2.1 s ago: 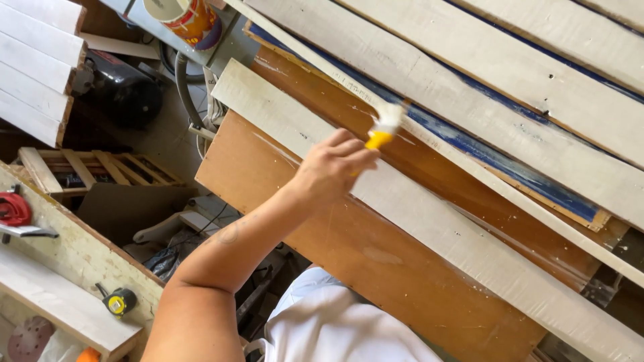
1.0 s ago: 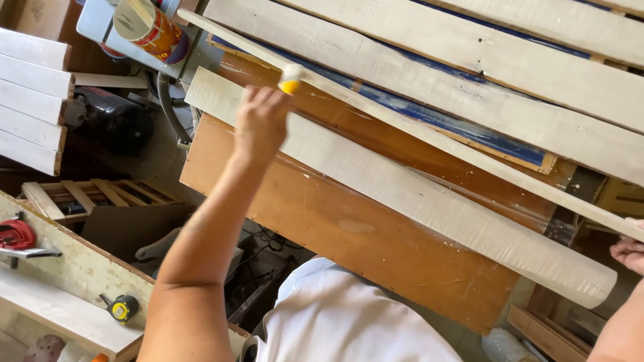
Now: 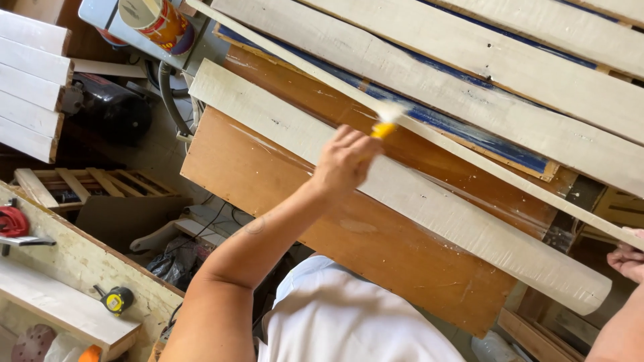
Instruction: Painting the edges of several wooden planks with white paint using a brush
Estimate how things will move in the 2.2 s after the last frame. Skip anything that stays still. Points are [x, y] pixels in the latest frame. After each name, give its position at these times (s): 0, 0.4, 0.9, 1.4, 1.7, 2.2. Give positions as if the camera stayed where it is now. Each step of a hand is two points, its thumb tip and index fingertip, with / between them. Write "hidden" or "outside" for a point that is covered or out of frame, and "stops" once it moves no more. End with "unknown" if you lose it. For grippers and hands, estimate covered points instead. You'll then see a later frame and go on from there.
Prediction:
yellow-handled paintbrush: [381, 130] [290, 69] [333, 115] [299, 137] [320, 134] [233, 83]
long white-painted wooden plank: [401, 120] [396, 118] [394, 126] [411, 125] [408, 120] [422, 130]
left hand: [371, 141]/[378, 143] [292, 81]/[292, 92] [327, 126]/[325, 131] [286, 140]/[284, 143] [312, 139]/[308, 138] [224, 84]/[223, 84]
right hand: [625, 236]/[636, 238] [612, 250]/[620, 226] [600, 254]/[605, 235] outside outside [642, 198]/[631, 186]

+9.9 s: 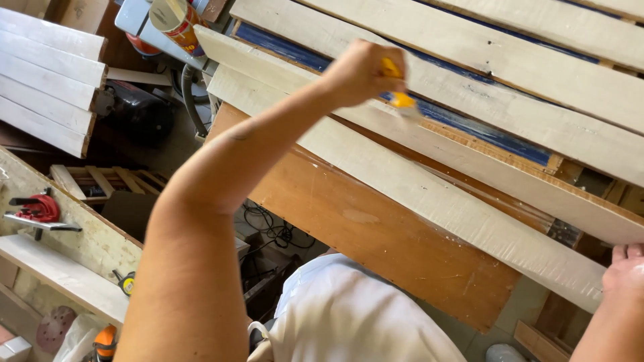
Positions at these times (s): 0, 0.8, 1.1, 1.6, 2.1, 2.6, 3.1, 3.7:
yellow-handled paintbrush: [399, 95] [428, 121] [411, 106] [408, 127] [396, 90] [390, 98] [410, 106] [384, 98]
long white-painted wooden plank: [413, 137] [409, 136] [414, 138] [423, 143] stops
left hand: [407, 89]/[402, 82] [436, 115]/[429, 112] [429, 105]/[411, 98] [395, 112]/[394, 116] [393, 82]/[400, 89] [392, 79]/[389, 81] [402, 85]/[402, 86] [370, 67]/[383, 70]
right hand: outside outside stops

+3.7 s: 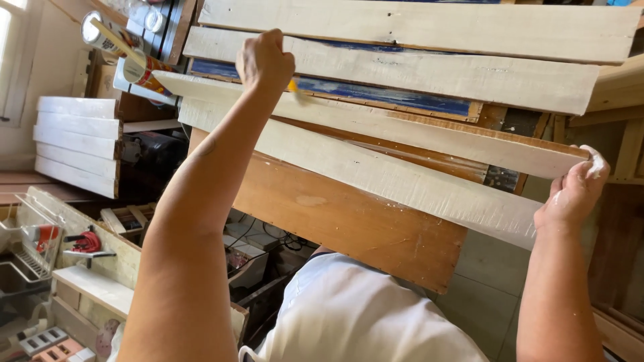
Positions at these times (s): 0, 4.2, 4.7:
yellow-handled paintbrush: [292, 84] [117, 62] [190, 70]
long white-painted wooden plank: [354, 120] hidden [342, 114]
left hand: [272, 62]/[277, 60] [104, 54]/[103, 65] unknown

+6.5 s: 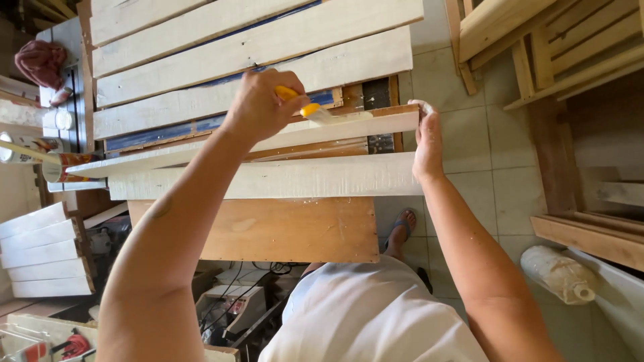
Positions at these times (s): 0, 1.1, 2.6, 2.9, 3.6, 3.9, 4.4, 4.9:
yellow-handled paintbrush: [307, 108] [397, 83] [238, 120] [345, 93] [367, 111] [354, 99] [251, 138] [213, 149]
long white-painted wooden plank: [257, 142] [257, 138] [247, 140] stops
left hand: [313, 97]/[310, 99] [399, 78]/[392, 82] [244, 117]/[242, 112] [362, 103]/[354, 95] [369, 110]/[366, 103] [350, 96]/[344, 92] [252, 145]/[256, 143] [209, 152]/[209, 156]
right hand: [434, 116]/[413, 104] [448, 117]/[436, 93] [452, 114]/[442, 92] [452, 112]/[443, 90] [450, 110]/[441, 89] [454, 108]/[442, 87] [461, 108]/[445, 90] [448, 89]/[425, 85]

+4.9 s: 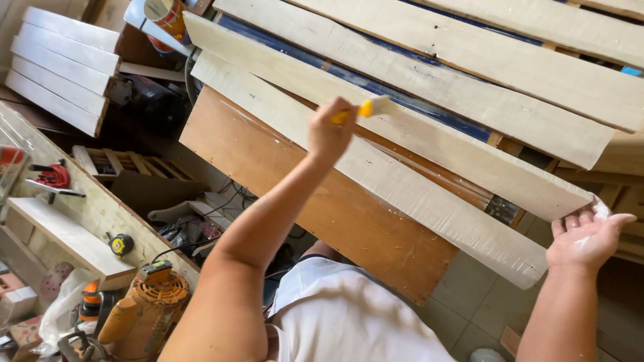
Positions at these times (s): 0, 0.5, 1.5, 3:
yellow-handled paintbrush: [361, 111] [280, 130] [482, 201] [527, 205]
left hand: [355, 110]/[353, 114] [265, 127]/[265, 138] [467, 215]/[469, 212] [523, 208]/[513, 209]
right hand: [633, 218]/[589, 190] [636, 185]/[586, 189] [641, 268]/[587, 245] [584, 313]/[543, 287]

